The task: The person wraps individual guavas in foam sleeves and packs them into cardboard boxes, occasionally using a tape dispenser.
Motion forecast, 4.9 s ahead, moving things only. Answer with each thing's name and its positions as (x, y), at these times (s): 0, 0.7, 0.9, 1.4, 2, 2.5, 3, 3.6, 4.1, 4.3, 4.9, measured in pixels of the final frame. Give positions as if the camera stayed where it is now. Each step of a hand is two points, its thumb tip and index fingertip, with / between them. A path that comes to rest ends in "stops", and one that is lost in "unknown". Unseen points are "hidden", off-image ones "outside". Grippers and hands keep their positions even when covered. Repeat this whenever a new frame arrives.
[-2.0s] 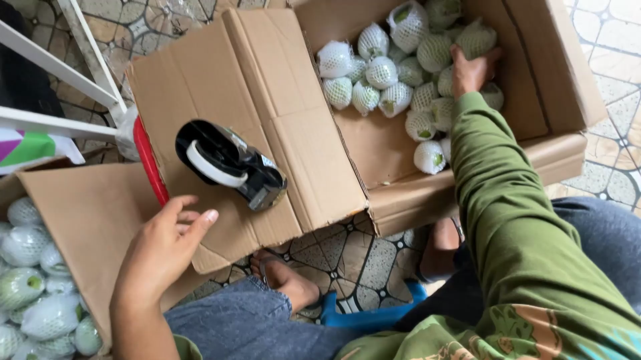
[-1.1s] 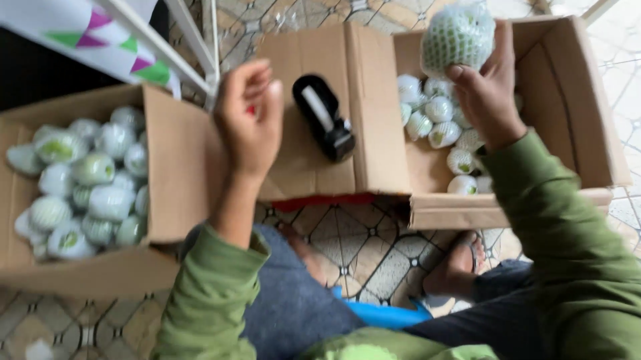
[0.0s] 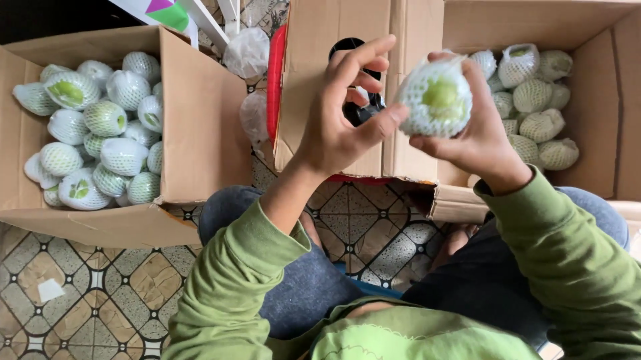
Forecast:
green guava in white foam net and clear plastic: (436, 98) (418, 124) (427, 129) (416, 143) (424, 157) (437, 141) (428, 115) (426, 118) (441, 91) (429, 104) (432, 115)
left hand: (397, 114)/(388, 45) (380, 98)/(387, 98) (391, 132)/(409, 115) (395, 115)/(383, 119) (402, 161)/(409, 131) (406, 102)/(408, 99) (378, 65)/(382, 67) (394, 81)/(397, 46) (385, 55)/(388, 51) (406, 51)/(412, 42) (421, 69)/(433, 59)
right hand: (415, 141)/(434, 61) (419, 163)/(406, 95) (428, 167)/(409, 101) (420, 181)/(404, 123) (431, 191)/(408, 139) (454, 166)/(413, 126) (414, 149)/(431, 83) (420, 146)/(428, 90) (417, 119)/(470, 64) (525, 104)/(467, 46) (472, 80)/(413, 87)

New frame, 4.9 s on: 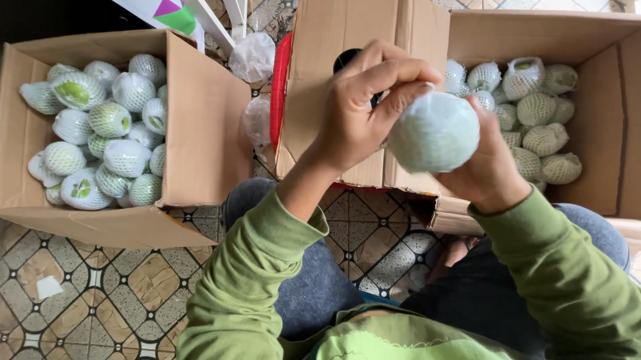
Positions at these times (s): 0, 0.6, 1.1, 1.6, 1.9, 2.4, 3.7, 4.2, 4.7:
green guava in white foam net and clear plastic: (434, 132) (439, 137) (444, 123) (428, 144) (437, 105) (444, 100) hidden hidden hidden
left hand: (424, 89)/(436, 78) (433, 102)/(442, 82) (432, 106)/(445, 93) (435, 114)/(444, 93) (417, 96)/(415, 88) (434, 108)/(423, 103) unknown
right hand: (475, 99)/(415, 102) (472, 95)/(446, 105) (444, 100)/(396, 114) (472, 117)/(399, 121) (439, 127)/(448, 73) (447, 118)/(458, 69) (378, 104)/(374, 119) (383, 145)/(379, 154) (447, 99)/(437, 119)

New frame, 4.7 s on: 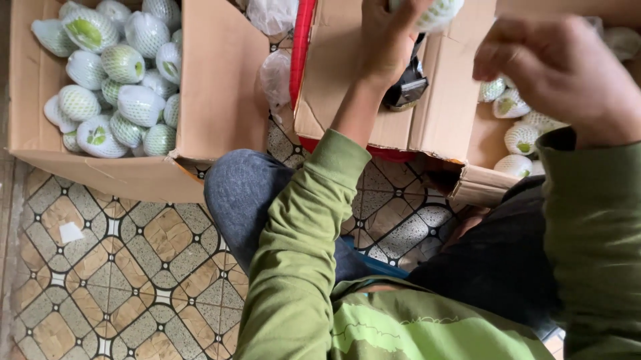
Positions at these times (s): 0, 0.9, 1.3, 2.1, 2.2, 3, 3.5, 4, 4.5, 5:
green guava in white foam net and clear plastic: hidden (467, 14) (489, 24) (494, 20) (490, 21) (507, 23) (507, 18) (492, 32) (513, 12) (498, 11)
right hand: (494, 51)/(479, 76) (466, 9)/(547, 29) (494, 17)/(522, 7) (536, 4)/outside (528, 55)/outside (510, 78)/outside (486, 73)/outside (462, 85)/outside (524, 59)/outside (492, 74)/outside

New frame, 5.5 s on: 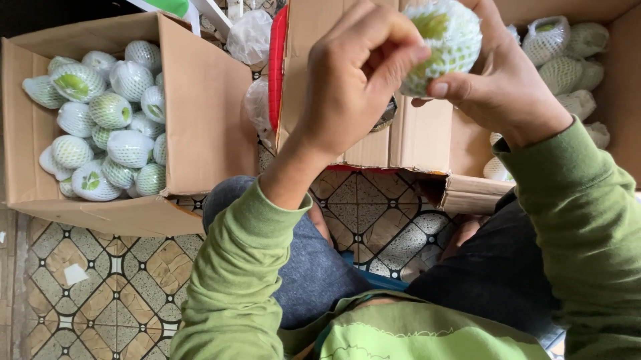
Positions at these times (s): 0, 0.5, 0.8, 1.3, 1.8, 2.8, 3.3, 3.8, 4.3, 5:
green guava in white foam net and clear plastic: (439, 46) (428, 56) (433, 55) (427, 59) (424, 74) (413, 85) (425, 76) (424, 94) (430, 115) (438, 130)
left hand: (422, 49)/(409, 57) (396, 34)/(400, 30) (382, 25)/(385, 29) (377, 20)/(380, 27) (400, 65)/(403, 39) (390, 67)/(376, 74) (401, 49)/(413, 37) (375, 26)/(392, 22) (394, 110)/(415, 85) (406, 101)/(393, 105)
right hand: (436, 92)/(438, 10) (414, 105)/(433, 22) (426, 97)/(444, 24) (421, 105)/(444, 33) (412, 120)/(444, 38) (396, 128)/(431, 54) (506, 43)/(398, 53) (447, 106)/(402, 60) (461, 109)/(391, 98) (478, 130)/(411, 106)

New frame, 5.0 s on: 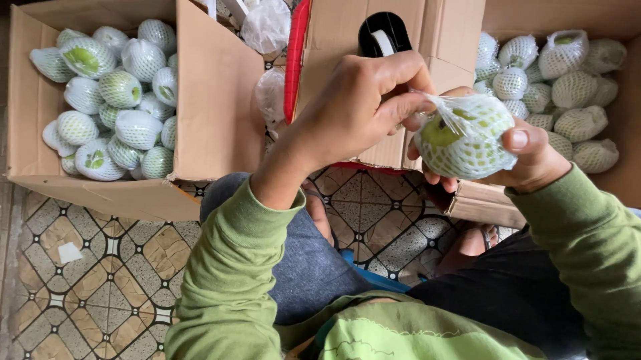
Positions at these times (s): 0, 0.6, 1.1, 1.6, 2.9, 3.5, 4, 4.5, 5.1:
green guava in white foam net and clear plastic: (465, 136) (471, 144) (465, 125) (480, 124) (507, 113) (463, 109) (459, 98) (454, 105) (446, 102)
left hand: (436, 103)/(422, 106) (442, 151)/(455, 126) (438, 98)/(448, 77) (458, 102)/(465, 86) (458, 86)/(470, 69) (443, 78)/(458, 60) (440, 72)/(456, 62) (447, 78)/(460, 67) (440, 71)/(447, 54)
right hand: (507, 139)/(437, 109) (506, 145)/(441, 124) (495, 139)/(443, 94) (552, 116)/(442, 103) (596, 125)/(447, 94) (510, 117)/(446, 91) (518, 82)/(435, 98) (518, 78)/(436, 93) (478, 133)/(453, 60)

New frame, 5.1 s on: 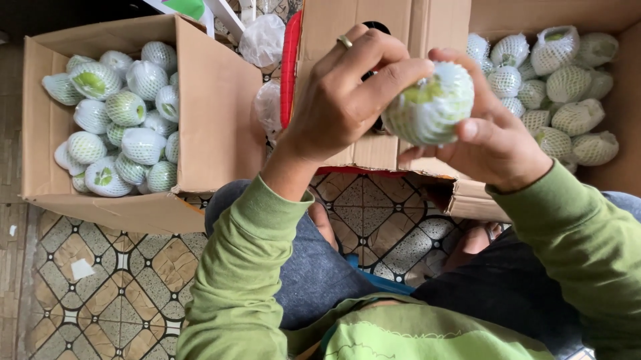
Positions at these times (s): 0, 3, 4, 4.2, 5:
green guava in white foam net and clear plastic: (429, 103) (397, 28) (449, 38) (458, 44) (428, 22)
left hand: (419, 75)/(424, 58) (388, 22)/outside (454, 40)/(440, 26) (446, 33)/(455, 21) (383, 10)/(431, 6)
right hand: (461, 131)/(434, 63) (433, 112)/(424, 124) (445, 55)/(476, 88) (461, 66)/(468, 83) (488, 38)/(478, 37)

